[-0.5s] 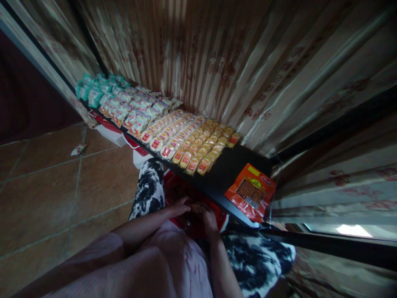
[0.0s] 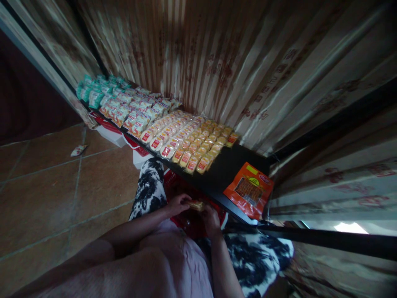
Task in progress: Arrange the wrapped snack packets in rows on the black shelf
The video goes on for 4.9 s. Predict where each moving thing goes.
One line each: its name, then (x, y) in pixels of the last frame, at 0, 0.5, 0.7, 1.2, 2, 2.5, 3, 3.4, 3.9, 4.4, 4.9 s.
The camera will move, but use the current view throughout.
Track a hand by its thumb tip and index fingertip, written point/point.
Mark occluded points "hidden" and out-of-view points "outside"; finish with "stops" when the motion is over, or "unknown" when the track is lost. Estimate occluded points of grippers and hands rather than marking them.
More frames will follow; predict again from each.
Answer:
yellow snack packet with red label: (197, 205) (200, 207) (201, 207) (197, 207) (197, 203) (200, 201) (205, 198) (205, 195) (206, 195) (209, 195) (212, 195)
left hand: (189, 207)/(191, 201) (193, 208)/(194, 204) (195, 208)/(195, 207) (193, 203)/(190, 209) (189, 200)/(195, 209) (192, 201)/(200, 207) (199, 197)/(201, 201) (201, 196)/(200, 198) (203, 202)/(202, 199) (202, 206)/(205, 200) (202, 204)/(207, 196)
right hand: (202, 207)/(199, 203) (208, 204)/(202, 201) (210, 202)/(203, 200) (207, 204)/(205, 205) (204, 206)/(204, 201) (205, 205)/(206, 199) (209, 204)/(213, 201) (211, 205)/(208, 200) (208, 204)/(210, 202) (209, 205)/(207, 200) (209, 203)/(209, 199)

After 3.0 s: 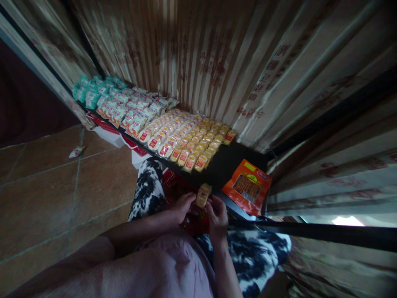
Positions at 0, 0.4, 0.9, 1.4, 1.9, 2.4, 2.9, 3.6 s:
yellow snack packet with red label: (203, 195) (203, 193) (205, 192) (207, 193) (211, 193) (222, 181) (227, 170) (231, 155)
left hand: (198, 195)/(200, 198) (199, 194)/(199, 196) (202, 200)/(200, 197) (201, 204)/(203, 197) (200, 201)/(205, 193) (210, 191)/(216, 182) (217, 180)/(222, 173) (228, 164)/(232, 160)
right hand: (207, 202)/(211, 198) (209, 202)/(206, 198) (207, 202)/(208, 200) (207, 202)/(205, 198) (208, 201)/(208, 196) (219, 190)/(218, 187) (223, 177)/(223, 175) (230, 161)/(227, 160)

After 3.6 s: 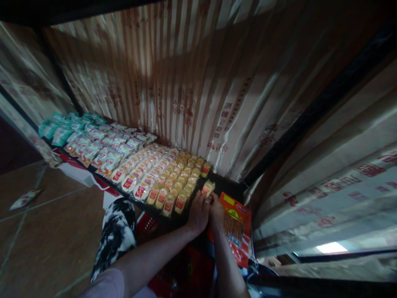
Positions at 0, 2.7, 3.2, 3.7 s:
yellow snack packet with red label: (207, 190) (204, 174) stops
right hand: (208, 197)/(205, 195) (207, 182)/(206, 179) (209, 188)/(205, 183) (204, 207)/(199, 201)

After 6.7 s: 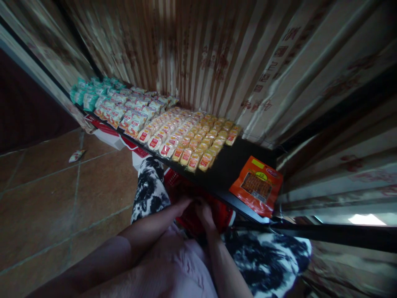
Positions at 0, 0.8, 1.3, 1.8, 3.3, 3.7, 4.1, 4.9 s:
yellow snack packet with red label: hidden (191, 202) (190, 202) (187, 204) (192, 203) (203, 203) (213, 197) (228, 182)
left hand: (194, 201)/(196, 203) (189, 199)/(191, 194) (187, 196)/(190, 192) (187, 195)/(189, 196) (194, 194)/(194, 191) (204, 197)/(202, 192) (208, 194)/(208, 187) (220, 190)/(225, 183)
right hand: (197, 203)/(192, 199) (202, 203)/(199, 199) (200, 204)/(195, 197) (194, 205)/(190, 200) (196, 205)/(193, 203) (206, 207)/(203, 204) (217, 203)/(215, 199) (230, 191)/(227, 188)

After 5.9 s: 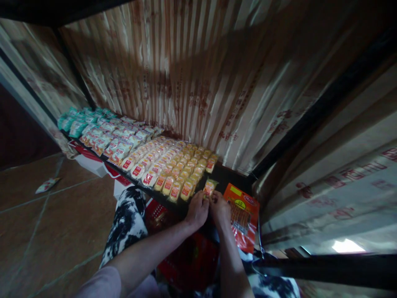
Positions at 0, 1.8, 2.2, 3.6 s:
yellow snack packet with red label: (209, 189) (210, 171) stops
left hand: (207, 199)/(211, 195) (211, 182)/(213, 175) (211, 183)/(214, 176) (214, 185)/(219, 182)
right hand: (209, 195)/(209, 193) (213, 177)/(213, 173) unknown

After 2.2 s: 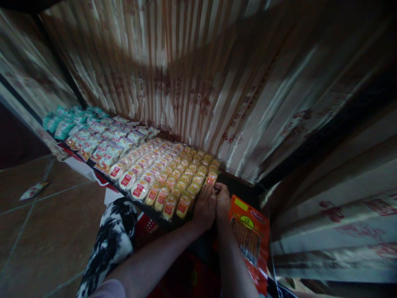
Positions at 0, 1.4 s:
left hand: (212, 196)/(215, 186) (215, 199)/(222, 195)

